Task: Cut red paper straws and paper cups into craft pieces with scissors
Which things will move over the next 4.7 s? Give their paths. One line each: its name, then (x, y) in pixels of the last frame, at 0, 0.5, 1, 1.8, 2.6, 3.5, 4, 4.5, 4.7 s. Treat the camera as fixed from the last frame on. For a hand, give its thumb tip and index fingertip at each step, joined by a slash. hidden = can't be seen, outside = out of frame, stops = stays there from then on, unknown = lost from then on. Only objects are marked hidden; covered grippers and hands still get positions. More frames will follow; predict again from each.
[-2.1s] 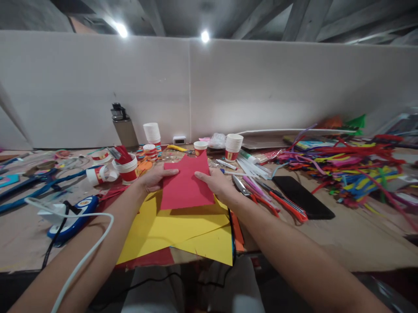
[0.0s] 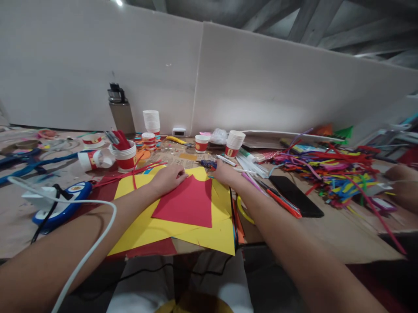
red paper sheet: (187, 203) (187, 203) (187, 203) (182, 184) (183, 178) (183, 191) (187, 190) (186, 197) (186, 197)
blue hot glue gun: (208, 163) (219, 156) (217, 158) stops
left hand: (187, 174)/(182, 178) (187, 175)/(183, 178) (187, 175)/(182, 178) (173, 153)/(172, 162) (174, 161)/(172, 161) (183, 173)/(178, 173) (184, 173)/(178, 170) (209, 204)/(208, 200) (211, 241)/(215, 238)
right hand: (209, 173)/(215, 166) (220, 163)/(219, 162) unknown

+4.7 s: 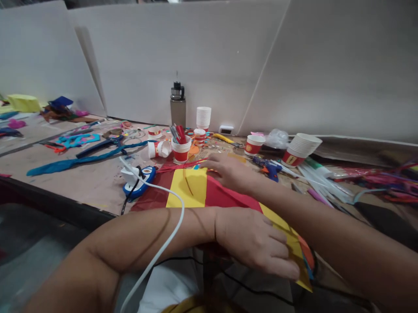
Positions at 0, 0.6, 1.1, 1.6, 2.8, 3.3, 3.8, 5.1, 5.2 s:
stack of red and white paper cups: (299, 150) (299, 150) (299, 150) (299, 150) (306, 149) (326, 140) stops
left hand: (281, 268)/(283, 265) (275, 258)/(275, 264) (273, 260)/(271, 257) (247, 188)/(247, 189) (246, 187)/(244, 190) stops
right hand: (208, 172)/(198, 169) (186, 160)/(183, 160) (190, 165)/(189, 164) (249, 160)/(244, 164) (302, 156)/(303, 145) (284, 143)/(283, 133) (260, 147)/(257, 147) (251, 148)/(252, 146) (255, 146)/(257, 140)

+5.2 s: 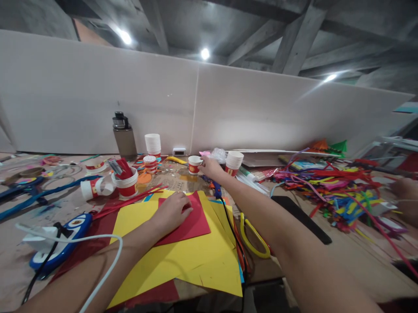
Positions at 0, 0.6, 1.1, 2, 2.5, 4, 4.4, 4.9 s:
stack of red and white paper cups: (233, 163) (232, 164) (218, 164) (232, 164) (230, 165) (233, 168) stops
red and white paper cup: hidden hidden hidden (190, 194) (192, 194) (182, 184) (182, 180) (177, 172)
yellow-handled scissors: (251, 233) (251, 233) (251, 233) (251, 233) (251, 233) (251, 233) (246, 225) (218, 202)
left hand: (192, 208)/(191, 209) (193, 205)/(193, 209) (197, 201)/(190, 180) (195, 197)/(194, 186) (200, 206)/(192, 185) (177, 181)/(176, 181) (180, 183)/(176, 178) (175, 179)/(170, 170)
right hand: (200, 165)/(201, 160) (233, 167)/(232, 161) (221, 166)/(222, 161) (233, 166)/(232, 161) (229, 165)/(231, 157) (237, 194)/(237, 196) (254, 228)/(251, 213) (214, 201)/(212, 173)

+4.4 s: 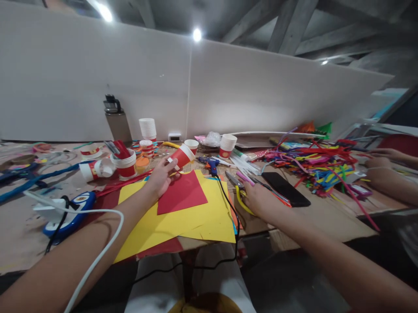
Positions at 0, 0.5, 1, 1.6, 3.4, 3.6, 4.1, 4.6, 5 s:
red and white paper cup: (181, 157) (176, 151) (171, 140) (173, 142) stops
yellow-handled scissors: (240, 193) (216, 161) (201, 174) stops
left hand: (179, 160)/(175, 157) (174, 156)/(169, 150) (171, 151)/(161, 146) (174, 155)/(164, 145) (173, 156)/(165, 148) (172, 152)/(164, 147) (172, 151)/(164, 148) (174, 156)/(165, 144) (175, 156)/(166, 144)
right hand: (247, 197)/(244, 186) (212, 170)/(209, 146) (197, 177)/(193, 174) (196, 178)/(193, 177) (198, 182)/(194, 183) (198, 180)/(195, 182) (195, 177)/(198, 183) (195, 178)/(197, 183) (199, 180)/(195, 183)

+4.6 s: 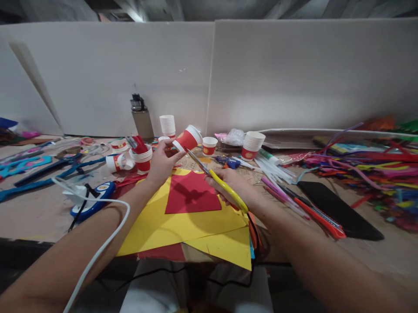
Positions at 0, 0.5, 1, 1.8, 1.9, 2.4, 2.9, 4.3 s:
red and white paper cup: (187, 140) (188, 140) (189, 140) (188, 140) (189, 140) (190, 143) (191, 144) (199, 153)
left hand: (185, 153)/(177, 141) (186, 153)/(178, 141) (185, 150)/(179, 141) (184, 152)/(178, 140) (184, 152)/(179, 140) (185, 152)/(180, 143) (185, 150)/(180, 147) (193, 160)/(190, 153)

